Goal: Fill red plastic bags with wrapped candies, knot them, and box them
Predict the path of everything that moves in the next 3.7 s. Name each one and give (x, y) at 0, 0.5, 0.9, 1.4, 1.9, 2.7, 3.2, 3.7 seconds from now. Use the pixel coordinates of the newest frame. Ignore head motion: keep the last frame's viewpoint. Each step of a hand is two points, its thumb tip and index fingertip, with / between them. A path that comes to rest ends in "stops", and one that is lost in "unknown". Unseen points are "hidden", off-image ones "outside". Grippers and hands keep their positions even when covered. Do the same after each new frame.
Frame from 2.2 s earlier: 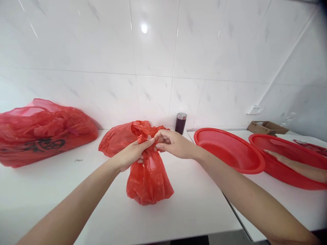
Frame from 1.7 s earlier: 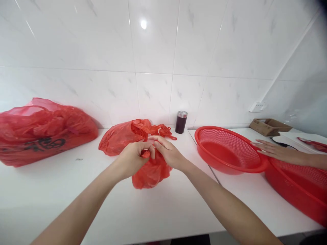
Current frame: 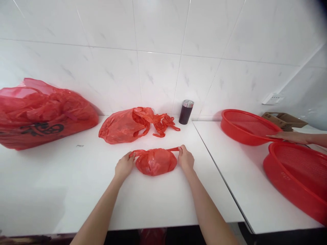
red plastic bag of candies: (156, 162) (156, 162) (158, 161) (158, 163) (155, 161) (161, 162) (133, 162) (45, 177)
left hand: (135, 155)/(136, 159) (144, 148)/(148, 152) (148, 152)/(150, 146) (145, 150)/(144, 142) (137, 152)/(139, 148) (138, 154)/(135, 145) (125, 157)/(124, 153) (119, 170)/(118, 165)
right hand: (180, 148)/(178, 151) (170, 152)/(173, 146) (169, 157)/(169, 155) (173, 154)/(174, 155) (177, 156)/(175, 155) (185, 151)/(185, 150) (189, 150)/(189, 148) (163, 143)/(162, 136)

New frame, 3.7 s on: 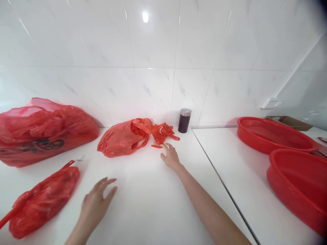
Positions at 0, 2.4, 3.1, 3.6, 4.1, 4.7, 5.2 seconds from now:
red bag stuffed with spare bags: (123, 138) (141, 153) (127, 146) (116, 141) stops
thin red plastic bag: hidden hidden (166, 171) (165, 175) (163, 177) (150, 185) (147, 194)
thin red plastic bag: hidden hidden (167, 122) (184, 129) stops
left hand: (117, 186)/(116, 180) (124, 143)/(123, 145) unknown
right hand: (163, 155)/(161, 147) (154, 145)/(154, 133) (170, 126)/(173, 118) (173, 169)/(174, 168) (183, 163)/(185, 165) (164, 179)/(162, 168) (173, 182)/(167, 169)

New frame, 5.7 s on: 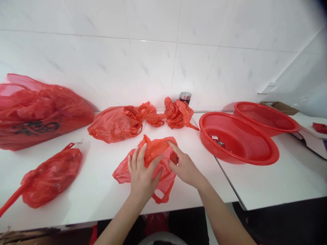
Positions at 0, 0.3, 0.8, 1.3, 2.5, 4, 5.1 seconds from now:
thin red plastic bag: (151, 163) (163, 171) (157, 180) (160, 180) (174, 179) (165, 166) hidden
red plastic colander basket: (238, 139) (238, 139) (238, 139) (234, 157) (240, 162) stops
handful of red wrapped candies: (221, 144) (221, 144) (221, 144) (210, 158) (169, 159) (167, 168) hidden
left hand: (155, 165)/(156, 158) (146, 158)/(150, 153) (145, 167)/(148, 159) (146, 169)/(148, 161) (164, 163)/(161, 151) (140, 162)/(141, 165) (113, 175)/(113, 167)
right hand: (171, 162)/(166, 141) (192, 155)/(185, 139) (220, 146)/(216, 133) (209, 170)/(197, 153) (166, 165)/(160, 157) (204, 135)/(202, 135) unknown

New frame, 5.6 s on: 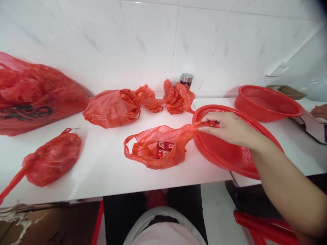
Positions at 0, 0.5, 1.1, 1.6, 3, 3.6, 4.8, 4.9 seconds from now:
thin red plastic bag: hidden (154, 151) (143, 150) (137, 127) (138, 150) (138, 148) (150, 142) (150, 143)

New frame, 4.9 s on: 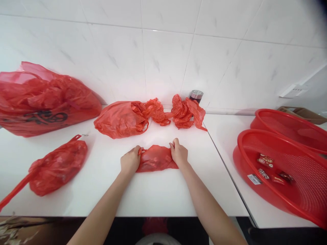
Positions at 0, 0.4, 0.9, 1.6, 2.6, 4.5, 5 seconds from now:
thin red plastic bag: (156, 159) (154, 159) (161, 159) (73, 163) stops
thin red plastic bag: (194, 112) (194, 112) (194, 112) (196, 112) (179, 166) (176, 184) (174, 204)
red plastic colander basket: (286, 175) (286, 175) (286, 175) (286, 175) (286, 175) (290, 173) (259, 166)
left hand: (142, 149)/(141, 153) (130, 152)/(130, 157) (156, 153)/(157, 148) (112, 166)/(112, 162) (134, 149)/(132, 146) (147, 172)/(149, 149) (145, 181)/(147, 161)
right hand: (171, 143)/(172, 145) (179, 142)/(178, 144) (179, 140)/(181, 143) (192, 125)/(192, 121) (205, 146)/(203, 143) (234, 157)/(237, 143) (224, 156)/(229, 148)

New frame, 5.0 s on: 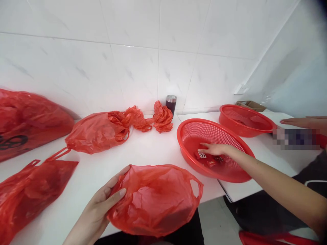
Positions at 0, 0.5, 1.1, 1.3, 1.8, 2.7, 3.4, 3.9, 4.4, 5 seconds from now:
thin red plastic bag: (154, 199) (159, 194) (164, 187) (159, 183) (155, 184) (154, 183) (149, 194) (148, 194) (143, 177) (143, 161)
red plastic colander basket: (217, 150) (217, 150) (217, 150) (217, 150) (217, 150) (217, 150) (210, 149) (208, 138) stops
handful of red and gold wrapped candies: (209, 158) (194, 160) (165, 165) (155, 180) (156, 179) (156, 179) (156, 180) (156, 182) hidden hidden
few small wrapped candies: (245, 156) (245, 156) (245, 156) (227, 154) (192, 149) (185, 147) (150, 191) (152, 197) hidden hidden
left hand: (126, 187)/(129, 168) (136, 181)/(135, 164) (139, 175)/(136, 162) (136, 174)/(131, 161) (125, 178)/(116, 163) (117, 185)/(116, 173) (118, 189)/(121, 190) (116, 192)/(119, 192) unknown

